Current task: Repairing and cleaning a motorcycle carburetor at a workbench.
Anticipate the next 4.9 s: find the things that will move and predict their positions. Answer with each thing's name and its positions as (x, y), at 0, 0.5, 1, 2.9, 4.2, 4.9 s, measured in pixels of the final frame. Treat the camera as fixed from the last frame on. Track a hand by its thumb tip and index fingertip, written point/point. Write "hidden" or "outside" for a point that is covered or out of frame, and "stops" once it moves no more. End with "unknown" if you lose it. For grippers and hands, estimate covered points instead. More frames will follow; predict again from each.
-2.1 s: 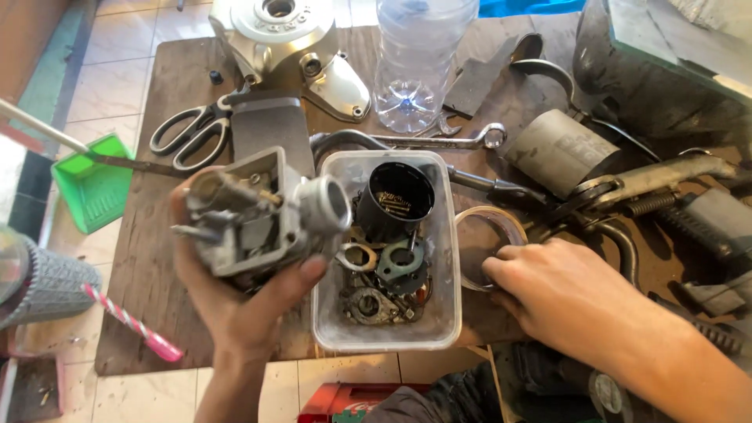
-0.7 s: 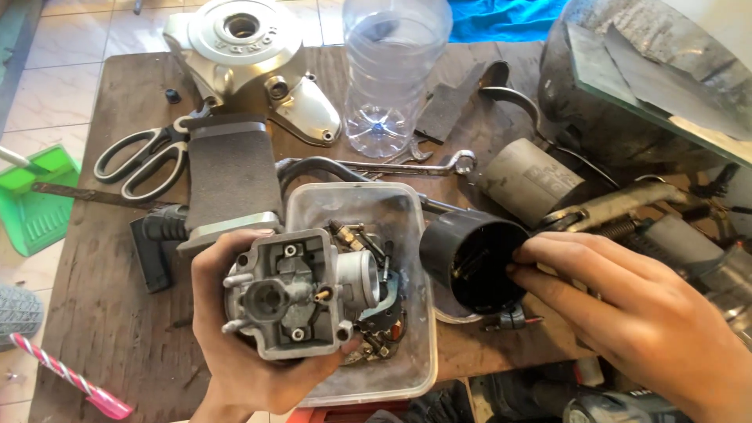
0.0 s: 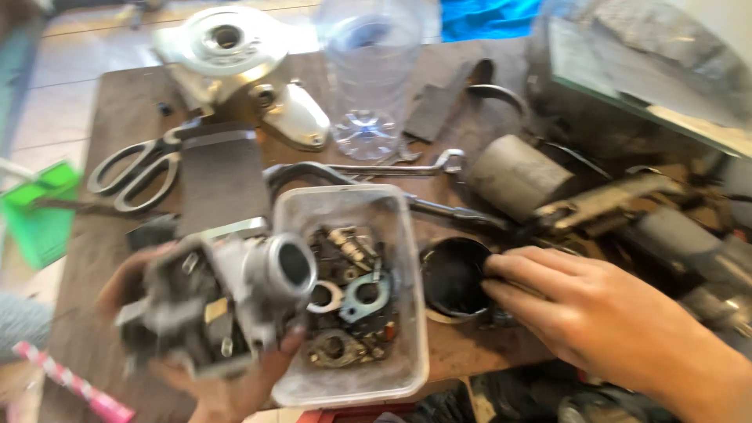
silver carburetor body: (217, 303) (261, 251) (292, 266) outside outside outside
black round cup: (456, 277) hidden hidden (518, 314) hidden hidden
clear rectangular plastic parts box: (349, 294) (387, 308) (376, 322) outside outside outside
left hand: (314, 312)/(195, 241) (302, 299)/(249, 216) (350, 319)/(272, 214) outside outside outside
right hand: (529, 327)/(497, 287) (431, 331)/(414, 262) (413, 305)/(393, 275) outside outside outside

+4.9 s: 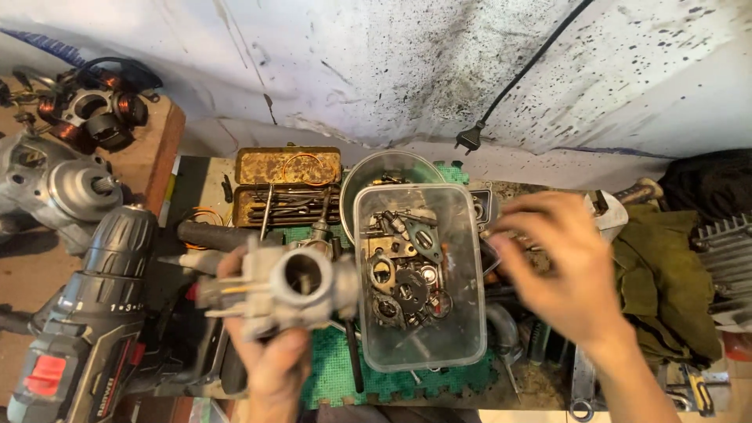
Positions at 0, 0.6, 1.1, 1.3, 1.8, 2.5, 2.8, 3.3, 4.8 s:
silver carburetor body: (282, 290) (260, 256) (274, 257) (277, 260) (278, 263) (285, 260) (271, 266) (273, 266) (306, 248)
clear rectangular plastic parts box: (419, 276) (419, 276) (419, 276) (419, 276) (419, 276) (419, 276) (419, 276) (419, 273) (435, 287)
stack of flange gaskets: (423, 240) (404, 255) (451, 214) (440, 222) hidden hidden hidden hidden hidden
left hand: (294, 328)/(244, 245) (276, 279)/(217, 240) (291, 284)/(237, 242) (294, 288)/(238, 242) (298, 293)/(235, 241) (305, 295)/(240, 241) (289, 298)/(228, 251) (293, 297)/(230, 249) (329, 278)/(268, 226)
right hand: (501, 235)/(506, 221) (414, 280)/(388, 221) (453, 246)/(456, 187) (444, 244)/(439, 189) (388, 305)/(383, 262) (414, 287)/(391, 255) (411, 309)/(405, 283) (403, 283)/(374, 252) (486, 318)/(484, 308)

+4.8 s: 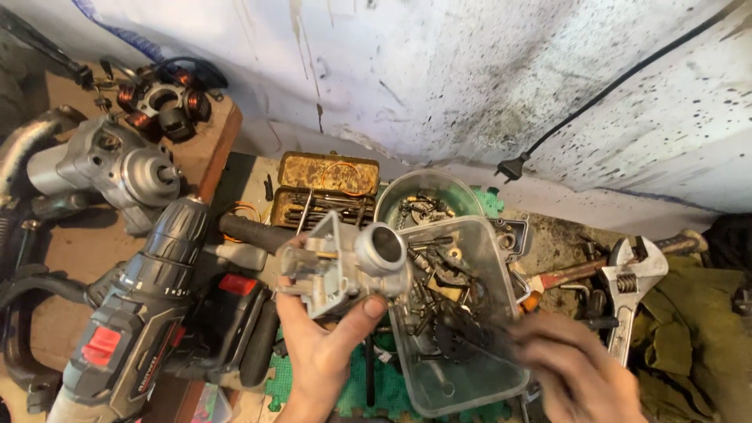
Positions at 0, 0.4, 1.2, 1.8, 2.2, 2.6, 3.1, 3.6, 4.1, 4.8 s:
silver carburetor body: (350, 266) (372, 263) (386, 272) (403, 247) (407, 258) (381, 257) (327, 250) (337, 265) (322, 262) (330, 260)
thin metal tweezers: (499, 347) (509, 315) (515, 302) (503, 287) (498, 282) (494, 287) (503, 312) hidden hidden hidden
left hand: (372, 299)/(314, 239) (391, 306)/(342, 233) (349, 310)/(391, 247) (372, 264)/(407, 221) (384, 274)/(398, 233) (350, 277)/(374, 237) (316, 280)/(320, 241) (357, 305)/(310, 240) (333, 295)/(287, 239) (344, 296)/(298, 236)
right hand: (519, 356)/(519, 346) (559, 321)/(563, 329) (553, 322)/(569, 318) (547, 295)/(551, 283) (543, 285)/(540, 265) (544, 288)/(535, 263) (529, 299)/(529, 281) (450, 299)/(450, 260) (465, 352)/(439, 298) (463, 366)/(465, 336)

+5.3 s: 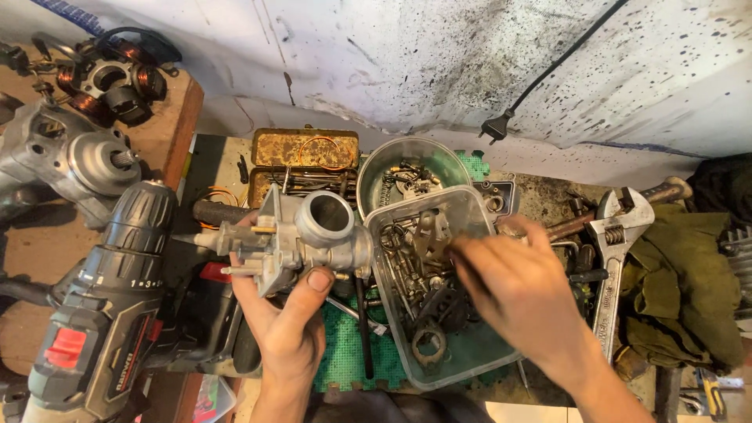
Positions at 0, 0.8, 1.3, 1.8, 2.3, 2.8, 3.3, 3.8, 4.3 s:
silver carburetor body: (305, 242) (353, 241) (354, 239) (347, 239) (360, 239) (318, 233) (308, 234) (300, 239) (282, 243)
left hand: (320, 273)/(266, 215) (377, 282)/(312, 213) (376, 277)/(308, 211) (370, 277)/(303, 210) (379, 277)/(307, 210) (359, 271)/(277, 214) (343, 269)/(257, 212) (335, 272)/(253, 214) (317, 276)/(237, 220)
right hand: (456, 263)/(452, 248) (463, 334)/(466, 293) (474, 313)/(479, 274) (456, 296)/(458, 265) (493, 278)/(500, 265) (428, 280)/(429, 239) (474, 305)/(466, 272) (472, 303)/(440, 257) (434, 277)/(450, 260)

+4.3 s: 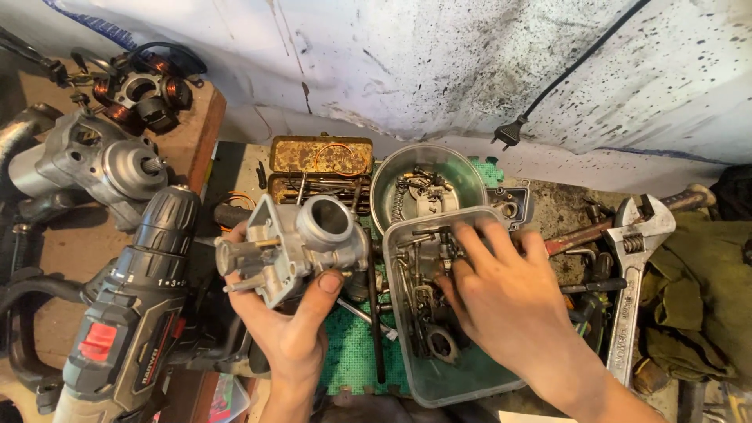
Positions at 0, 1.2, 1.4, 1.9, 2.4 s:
silver carburetor body: (296, 244) (324, 243) (320, 241) (361, 350) (324, 402)
clear rectangular plastic parts box: (456, 305) (456, 305) (456, 305) (463, 304) (440, 297)
left hand: (329, 276)/(254, 221) (352, 275)/(285, 216) (346, 274)/(281, 217) (378, 394)/(351, 284) (271, 399)/(329, 349)
right hand: (445, 280)/(461, 263) (472, 287)/(454, 256) (475, 291)/(457, 262) (500, 311)/(514, 282) (492, 314)/(513, 265)

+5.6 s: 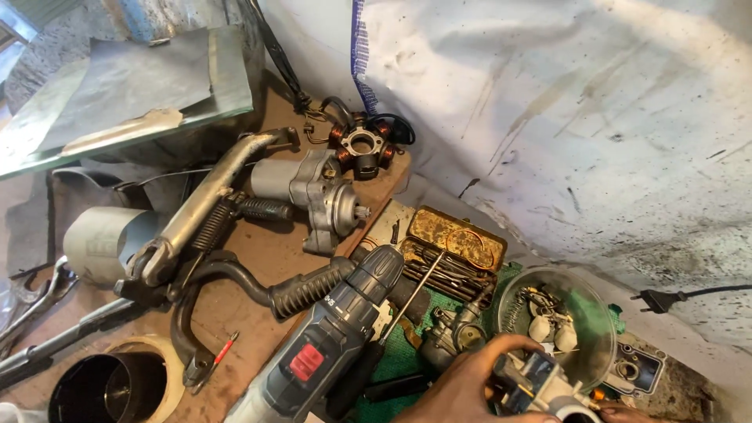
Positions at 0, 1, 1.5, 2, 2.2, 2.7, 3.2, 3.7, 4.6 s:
silver carburetor body: (546, 390) (578, 401) (538, 384) (568, 393) (565, 396) (479, 371) (481, 390) (529, 403) outside
left hand: (540, 417)/(533, 348) outside/(536, 345) (549, 401)/(518, 331) (531, 370)/(527, 319) (541, 380)/(542, 316) (458, 384)/(467, 333) outside/(471, 333) outside/(534, 352) outside/(554, 376)
right hand: outside/(609, 419) outside/(616, 397) outside/(597, 397) outside/(623, 406) outside outside outside outside outside

